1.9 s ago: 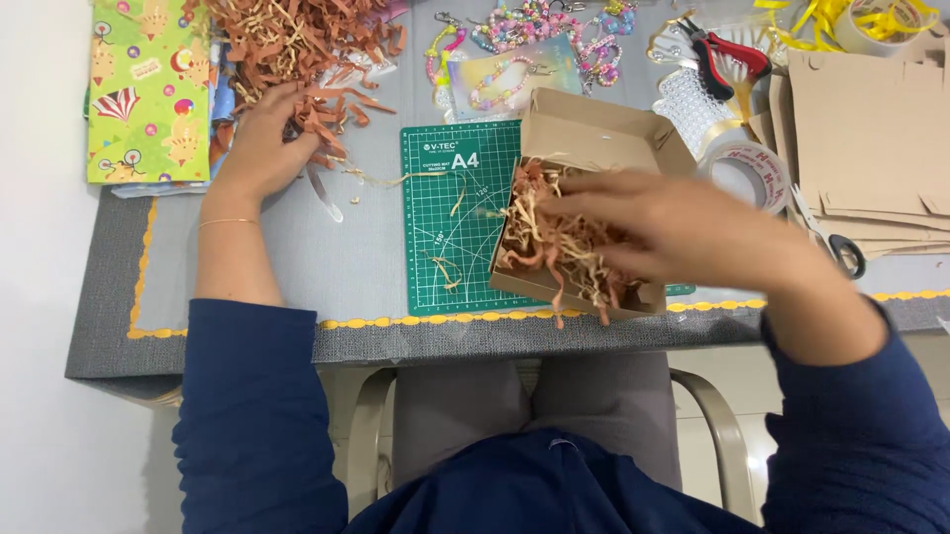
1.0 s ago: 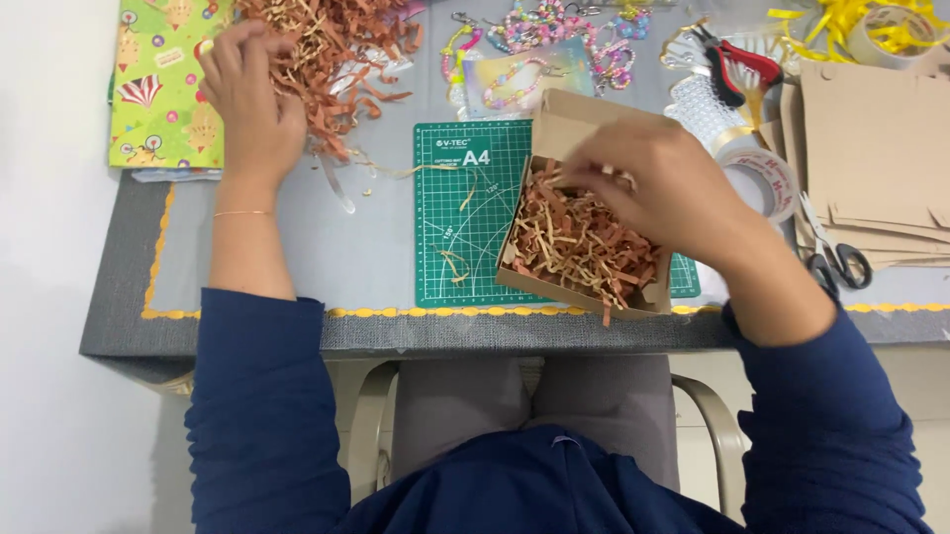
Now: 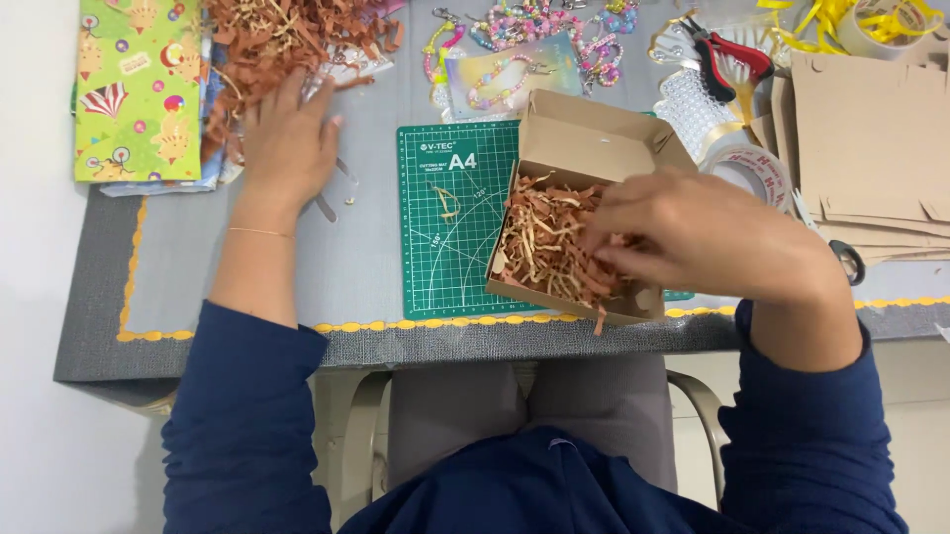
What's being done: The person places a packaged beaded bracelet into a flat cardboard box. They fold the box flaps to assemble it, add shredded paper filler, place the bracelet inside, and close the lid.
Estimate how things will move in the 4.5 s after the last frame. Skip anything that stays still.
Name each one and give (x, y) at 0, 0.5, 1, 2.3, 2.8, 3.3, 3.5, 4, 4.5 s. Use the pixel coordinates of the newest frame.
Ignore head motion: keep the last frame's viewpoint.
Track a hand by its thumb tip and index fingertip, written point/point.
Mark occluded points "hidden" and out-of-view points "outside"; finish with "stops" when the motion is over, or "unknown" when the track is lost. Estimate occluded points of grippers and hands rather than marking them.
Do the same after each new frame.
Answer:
brown cardboard box with lid: (586, 208) (586, 208) (588, 207) (585, 219) (574, 213) (570, 206) (566, 210) stops
packaged beaded bracelet: (512, 79) (512, 79) (512, 79) outside (633, 181) (593, 248) (587, 258) (584, 262) (582, 267)
handful of shredded paper filler: (564, 243) (554, 244) (582, 318) stops
large pile of brown shredded paper: (294, 49) (289, 3) (285, 87) stops
left hand: (338, 119)/(330, 78) (340, 97)/(356, 81) (502, 110)/(508, 173) (479, 147)/(483, 176) (481, 135)/(490, 114) (470, 141)/(496, 109) (472, 143)/(493, 113) (474, 141)/(494, 111) (474, 141)/(495, 103)
right hand: (592, 257)/(588, 258) (567, 275)/(545, 268) (653, 135)/(649, 131) (630, 2)/(634, 12) (721, 149)/(715, 90) (660, 249)/(679, 201) (657, 250)/(669, 236) (638, 254)/(655, 256) (645, 241)/(633, 228)

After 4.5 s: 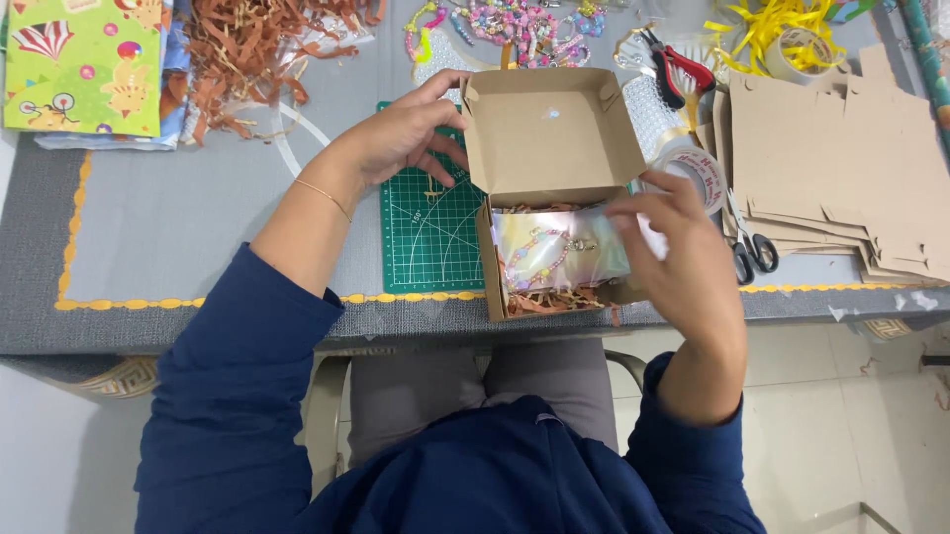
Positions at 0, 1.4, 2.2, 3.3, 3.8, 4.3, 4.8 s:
brown cardboard box with lid: (557, 197) (573, 243) (577, 250) (572, 253) (566, 249) (559, 248) (557, 189)
left hand: (467, 121)/(485, 87) (504, 316)/(514, 276) (586, 322)/(588, 302) (553, 361)/(567, 341) (487, 303)/(474, 270) (497, 316)/(483, 284) (508, 243)/(492, 246)
right hand: (621, 225)/(608, 214) (645, 301)/(643, 266) (658, 298)/(667, 264) (643, 307)/(651, 280) (631, 310)/(639, 288) (601, 318)/(620, 284) (781, 477)/(717, 456)

